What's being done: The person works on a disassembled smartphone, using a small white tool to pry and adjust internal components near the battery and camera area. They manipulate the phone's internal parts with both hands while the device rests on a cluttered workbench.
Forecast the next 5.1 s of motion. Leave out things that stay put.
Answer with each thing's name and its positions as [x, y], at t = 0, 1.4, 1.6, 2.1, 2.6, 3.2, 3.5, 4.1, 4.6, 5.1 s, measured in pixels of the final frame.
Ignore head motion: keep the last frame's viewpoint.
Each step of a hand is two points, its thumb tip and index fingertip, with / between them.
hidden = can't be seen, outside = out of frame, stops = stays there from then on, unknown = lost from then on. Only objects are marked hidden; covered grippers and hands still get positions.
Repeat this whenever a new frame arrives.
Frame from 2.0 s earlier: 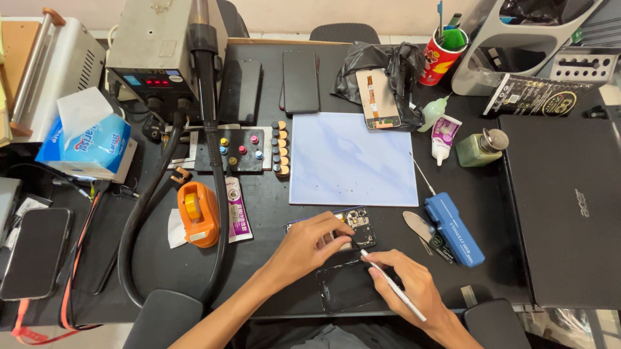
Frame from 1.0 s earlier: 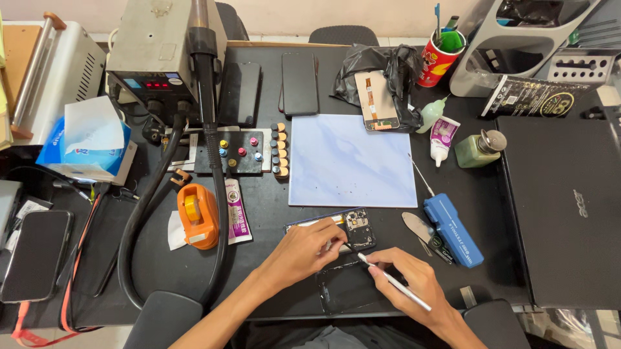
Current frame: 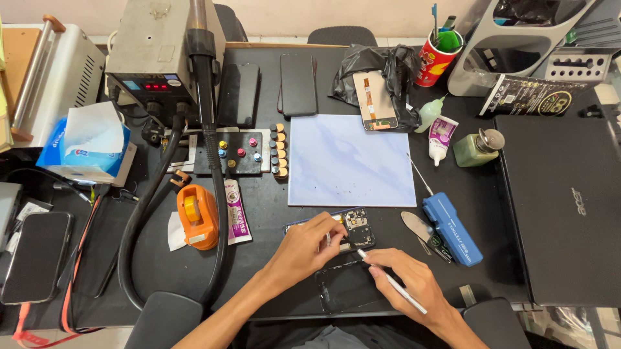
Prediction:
white-handled blade tool: [390, 278] [412, 271] [404, 282] [402, 283] [401, 285] [398, 284] stops
left hand: [341, 240]/[338, 235] [350, 255]/[354, 226] [351, 258]/[355, 221] stops
right hand: [374, 270]/[372, 259] [397, 260]/[402, 247] [389, 270]/[396, 263] [387, 273]/[395, 265] [386, 272]/[393, 266] [384, 271]/[391, 266] [386, 272]/[393, 267] [384, 273]/[392, 265] [383, 269]/[393, 263] [382, 266]/[388, 257]

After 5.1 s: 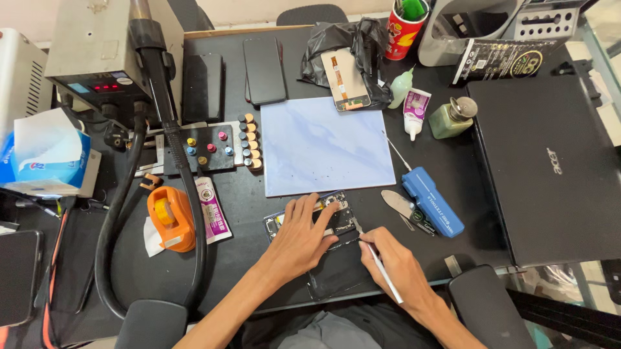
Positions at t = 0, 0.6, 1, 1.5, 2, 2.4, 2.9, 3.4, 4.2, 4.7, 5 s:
disassembled smartphone: [310, 222] [304, 227] [314, 260] [318, 263] stops
white-handled blade tool: [377, 261] [384, 231] [375, 220] stops
left hand: [334, 240]/[335, 204] [332, 243]/[318, 187] [322, 222]/[327, 197] [311, 201]/[352, 219] [297, 199]/[348, 205] [302, 200]/[349, 207] [301, 199]/[345, 242] [305, 202]/[349, 240] [304, 202]/[344, 244] stops
right hand: [361, 248]/[366, 239] [355, 221]/[345, 210] [347, 215]/[336, 218] [345, 210]/[340, 221] [351, 212]/[347, 225] [347, 213]/[346, 226] [352, 211]/[339, 221] [346, 219]/[337, 223] [352, 219]/[339, 219] [343, 216]/[349, 229] [349, 213]/[347, 226]

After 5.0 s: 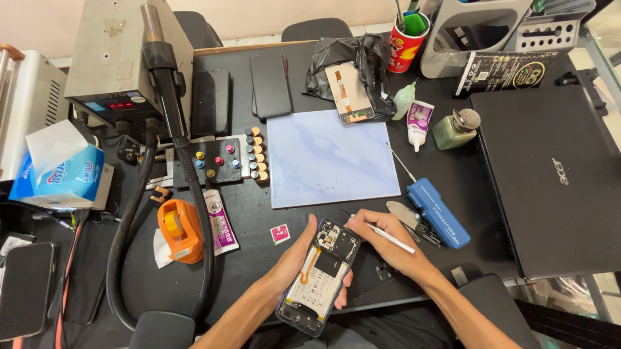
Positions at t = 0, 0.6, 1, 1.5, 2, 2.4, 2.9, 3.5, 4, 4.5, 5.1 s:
white-handled blade tool: [378, 232] [377, 233] [378, 232] [377, 231] [376, 231] [376, 232] [377, 233] [377, 233] [380, 233] [370, 234] [362, 237]
right hand: [352, 225]/[351, 237] [348, 229]/[348, 239] [349, 232]/[345, 235] [351, 231]/[345, 233] [346, 227]/[350, 239] [347, 229]/[348, 239] [346, 227]/[352, 240] [345, 228]/[353, 240] [352, 222]/[346, 236] [345, 233]/[346, 226] [343, 235]/[350, 228]

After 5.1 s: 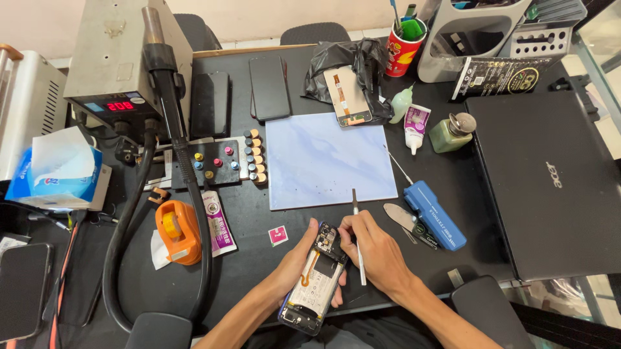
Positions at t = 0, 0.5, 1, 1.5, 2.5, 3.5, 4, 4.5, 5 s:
white-handled blade tool: [359, 238] [359, 238] [362, 238] [366, 249] [379, 221] [367, 232] [375, 222] [364, 235] [364, 236]
right hand: [340, 235]/[347, 228] [342, 235]/[347, 228] [345, 235]/[352, 229] [344, 236]/[344, 232] [352, 214]/[365, 216] [349, 229]/[352, 226] [355, 219]/[356, 211] [341, 237]/[341, 229] [345, 237]/[344, 229]

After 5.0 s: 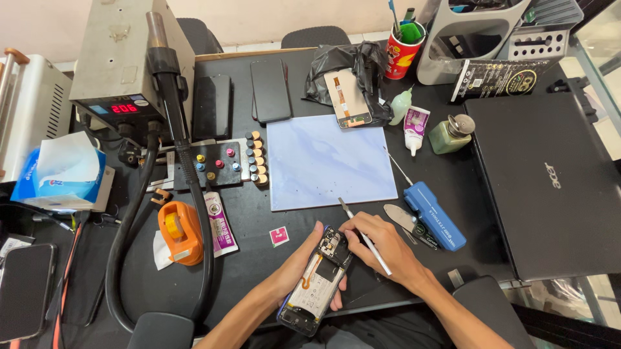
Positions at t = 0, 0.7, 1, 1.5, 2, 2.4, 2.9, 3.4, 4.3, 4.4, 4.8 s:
disassembled smartphone: [316, 281] [322, 270] [311, 272] [302, 261] [299, 252] stops
white-handled blade tool: [365, 237] [372, 233] [381, 233] [368, 258] stops
left hand: [317, 224]/[341, 277] [336, 240]/[340, 243] [325, 245]/[318, 243] [315, 238]/[304, 231] [328, 263]/[304, 216] [329, 264]/[304, 214] stops
right hand: [346, 237]/[344, 230] [348, 229]/[350, 233] [370, 218]/[358, 211] [347, 249]/[349, 237] [349, 253]/[352, 239] [344, 256]/[349, 245] stops

